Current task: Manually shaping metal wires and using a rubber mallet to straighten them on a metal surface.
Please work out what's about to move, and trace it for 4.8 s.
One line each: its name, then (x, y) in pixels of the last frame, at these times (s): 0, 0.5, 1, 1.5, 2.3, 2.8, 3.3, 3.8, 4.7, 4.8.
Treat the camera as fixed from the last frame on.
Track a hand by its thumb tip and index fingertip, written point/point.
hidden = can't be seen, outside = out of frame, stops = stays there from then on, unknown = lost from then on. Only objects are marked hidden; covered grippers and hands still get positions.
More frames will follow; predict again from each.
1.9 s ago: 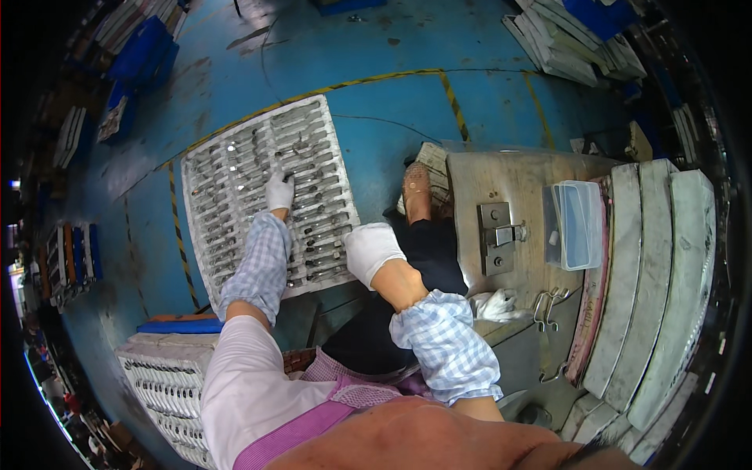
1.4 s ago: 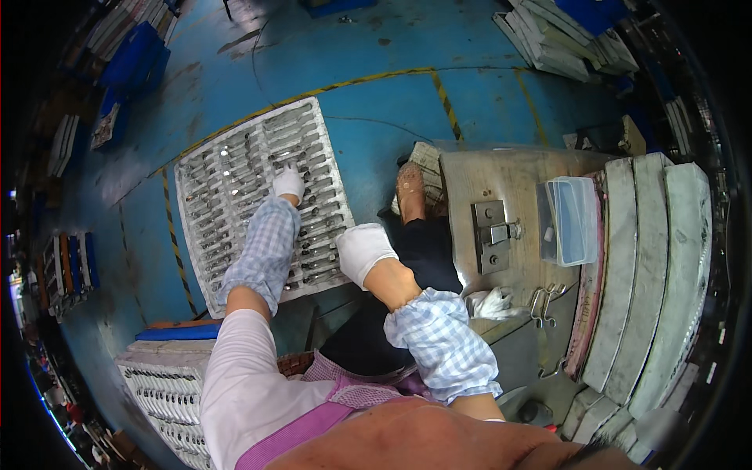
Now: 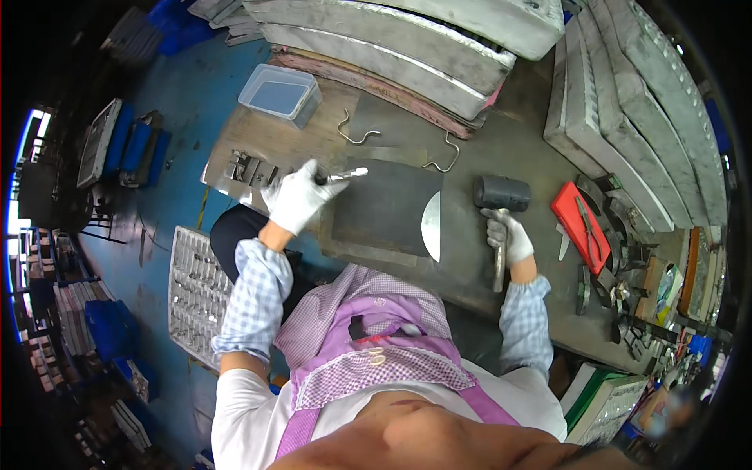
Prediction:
black rubber mallet with wooden handle: (501, 209) (423, 222) (510, 227) (510, 227) (434, 186) (500, 218) (500, 218) (500, 218) (502, 206) (501, 211)
half-moon metal gauge plate: (431, 226) (430, 221) (428, 216) (406, 233) (428, 243) (434, 224) (397, 233) (428, 229) stops
bent metal wire handle: (341, 176) (374, 202) (411, 228) (390, 256) (358, 201) (398, 221) (384, 249) (371, 211) stops
bent metal wire handle: (351, 139) (351, 139) (351, 139) (351, 139) (351, 139) (351, 139) (351, 139) (356, 140) (353, 188) (361, 193)
left hand: (328, 175)/(318, 181) (379, 201)/(368, 206) (398, 216)/(416, 229) (384, 227)/(388, 223) (363, 200)/(354, 206) (388, 206)/(409, 223) (376, 228)/(382, 225) (344, 139)/(345, 132) (356, 192)/(354, 202) (370, 190)/(376, 198)
right hand: (497, 210)/(488, 213) (438, 238)/(442, 220) (414, 241)/(435, 217) (392, 240)/(405, 203) (424, 216)/(429, 203) (424, 240)/(445, 210) (385, 240)/(393, 207) (522, 230)/(531, 220) (521, 234)/(526, 221) (478, 227)/(488, 212)

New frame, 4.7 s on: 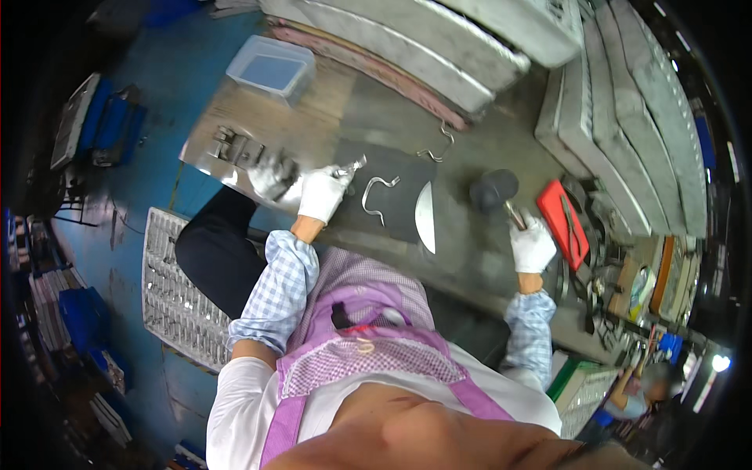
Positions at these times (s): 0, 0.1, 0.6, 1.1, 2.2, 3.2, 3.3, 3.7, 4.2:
black rubber mallet with wooden handle: (501, 200) (505, 206) (505, 206) (505, 206) (508, 207) (535, 75) (508, 112) (505, 203) (505, 203)
half-moon metal gauge plate: (425, 216) (425, 216) (399, 208) (394, 220) (433, 211) (433, 211) (433, 211) (433, 211) (413, 223)
bent metal wire handle: (348, 169) (360, 175) (380, 236) (377, 241) (344, 190) stops
bent metal wire handle: (445, 150) (445, 150) (445, 150) (445, 150) (359, 128) (333, 154) (355, 150) (337, 162) (390, 235)
left hand: (351, 174)/(347, 183) (369, 173)/(373, 181) (374, 209)/(379, 211) (365, 216)/(370, 212) (339, 157)/(346, 148) (343, 155)/(337, 159) (349, 154)/(340, 157) (359, 162)/(358, 179) (382, 204)/(393, 211)
right hand: (513, 226)/(519, 215) (473, 217)/(485, 204) (391, 220)/(409, 184) (377, 232)/(387, 194) (497, 225)/(520, 215) (476, 144)/(457, 145) (435, 176)/(441, 169) (484, 217)/(499, 206) (403, 223)/(421, 193)

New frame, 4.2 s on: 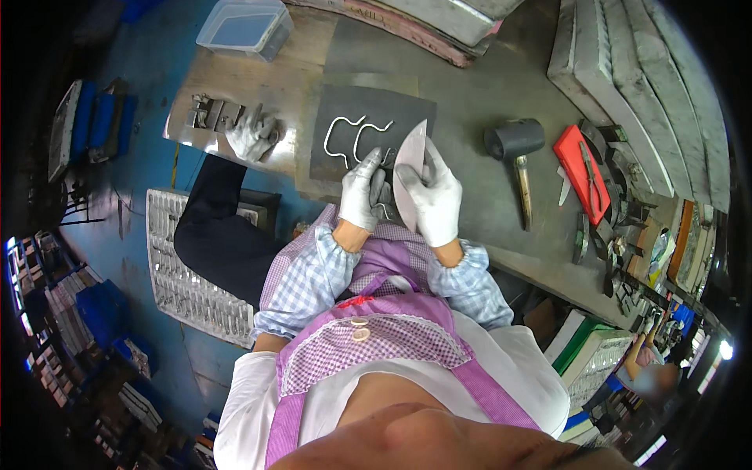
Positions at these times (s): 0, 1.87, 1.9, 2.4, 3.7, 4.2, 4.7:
half-moon metal gauge plate: (409, 170) (430, 143) (434, 149) (432, 152) hidden hidden (422, 153)
bent metal wire handle: (358, 137) hidden hidden (369, 161) hidden hidden hidden
bent metal wire handle: (328, 136) hidden hidden (362, 182) hidden hidden hidden
bent metal wire handle: (381, 186) hidden hidden (375, 164) hidden hidden hidden
left hand: (372, 151)/(385, 159) (376, 127)/(375, 124) (374, 128)/(374, 125) (363, 143)/(356, 140) (165, 216)/(163, 220) (166, 244)/(160, 244) (250, 278)/(235, 278)
right hand: (397, 171)/(416, 136) (442, 152)/(443, 139) (440, 152)/(440, 138) (440, 151)/(439, 141) (343, 137)/(328, 121) (343, 137)/(328, 123) (332, 130)/(317, 119)

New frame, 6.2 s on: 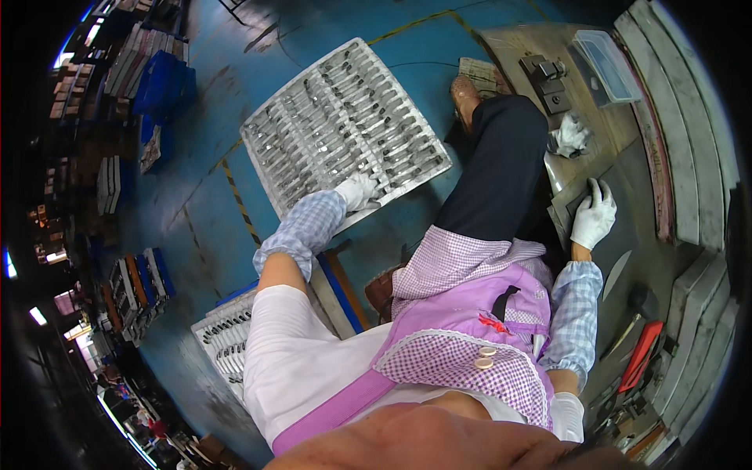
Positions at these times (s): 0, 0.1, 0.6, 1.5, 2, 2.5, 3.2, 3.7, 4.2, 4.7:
bent metal wire handle: hidden hidden hidden (535, 87) (606, 135) (606, 151) stops
bent metal wire handle: hidden hidden hidden (552, 93) (627, 175) stops
bent metal wire handle: hidden hidden hidden (560, 96) (634, 192) stops
left hand: (375, 206)/(372, 196) (375, 205)/(368, 197) (360, 180)/(354, 173) (561, 90)/(565, 87) (608, 177)/(624, 160) (331, 178)/(328, 186) (340, 174)/(323, 178) (336, 174)/(323, 178) (335, 163)/(323, 162) (316, 153)/(329, 150)
right hand: (592, 196)/(593, 180) (591, 200)/(592, 184) (590, 200)/(591, 186) (616, 261)/(629, 260) (615, 259)/(624, 254) (622, 261)/(629, 253) stops

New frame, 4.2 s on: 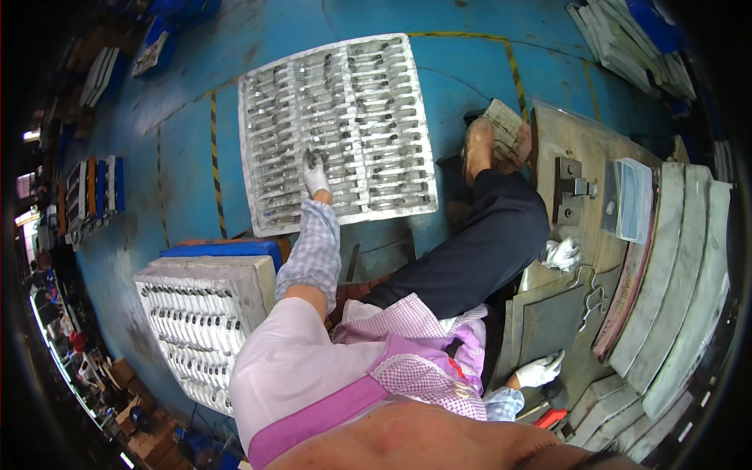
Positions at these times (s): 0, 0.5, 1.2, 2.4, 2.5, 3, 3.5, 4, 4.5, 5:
black rubber mallet with wooden handle: (552, 397) (552, 397) (552, 397) (552, 397) (552, 397) (552, 397) (552, 397) (552, 397) (552, 397) (530, 390)
bent metal wire handle: hidden hidden hidden (443, 182) (560, 256) (585, 325) (587, 345) stops
bent metal wire handle: hidden hidden hidden (487, 230) (607, 348) (593, 378) (599, 399) (602, 410) stops
bent metal wire handle: hidden hidden hidden (421, 161) (539, 224) (584, 325) stops
bent metal wire handle: hidden hidden hidden (396, 138) (508, 184) (543, 309) (558, 314) (574, 320) stops
bent metal wire handle: hidden hidden hidden (438, 177) (561, 257) (558, 317) (555, 342) (554, 337) (533, 345) (545, 339)
left hand: (321, 156)/(309, 148) (305, 138)/(320, 138) (313, 130)/(315, 128) (431, 161)/(432, 142) (538, 253)/(540, 228) (597, 334)/(593, 312) (547, 333)/(556, 328) (549, 330)/(556, 321) (540, 336)/(548, 320) (541, 334)/(543, 320)
right hand: (556, 358)/(564, 353) (556, 355)/(565, 351) (556, 354)/(564, 350) (572, 349)/(582, 344) (583, 342)/(595, 333) (569, 334)/(569, 325) (588, 374)/(594, 375) (558, 350)/(578, 348) (554, 373)/(570, 369) (515, 394)/(523, 400)

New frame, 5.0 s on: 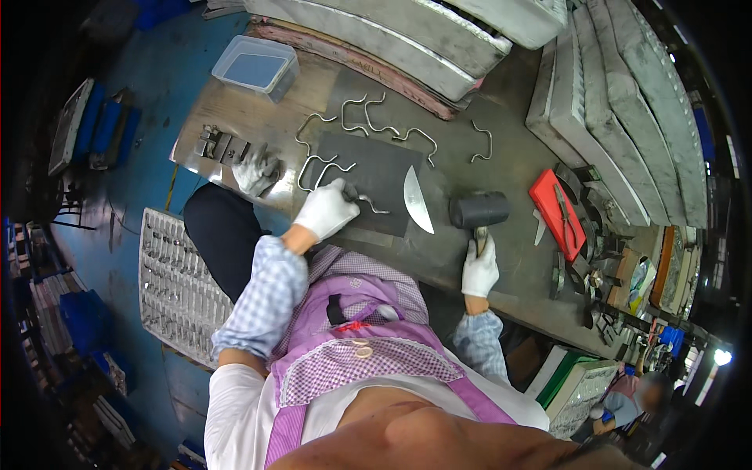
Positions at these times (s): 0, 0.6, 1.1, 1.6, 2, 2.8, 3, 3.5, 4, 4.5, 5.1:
black rubber mallet with wooden handle: (479, 220) (452, 215) (491, 166) (491, 166) (498, 168) (496, 186) (466, 168) (475, 221) (489, 227) stops
half-moon metal gauge plate: (416, 200) (416, 200) (409, 205) (380, 222) (403, 210) (403, 210) (403, 210) (403, 210) (411, 199) (398, 221) (405, 204)
bent metal wire handle: (325, 170) (325, 170) (325, 170) (325, 170) (325, 170) (337, 167) (349, 186) (346, 185) (378, 222) (373, 230) (351, 217)
bent metal wire handle: (363, 200) (361, 190) (383, 212) (363, 236) (354, 211) (371, 195) stops
left hand: (354, 203)/(344, 194) (364, 187)/(349, 190) (375, 195)/(390, 209) (360, 209)/(364, 202) (361, 179)/(355, 183) (339, 183)/(328, 178) (349, 182)/(338, 180) (349, 187)/(339, 197) (369, 197)/(383, 206) (364, 201)/(377, 207) (366, 187)/(363, 191)
right hand: (475, 240)/(492, 233) (451, 223)/(457, 211) (396, 220)/(417, 196) (369, 227)/(377, 187) (458, 171)/(457, 151) (493, 195)/(489, 197) (474, 172)/(464, 187) (484, 236)/(493, 229) (399, 213)/(426, 183) (386, 226)/(403, 194) (389, 213)/(406, 186)

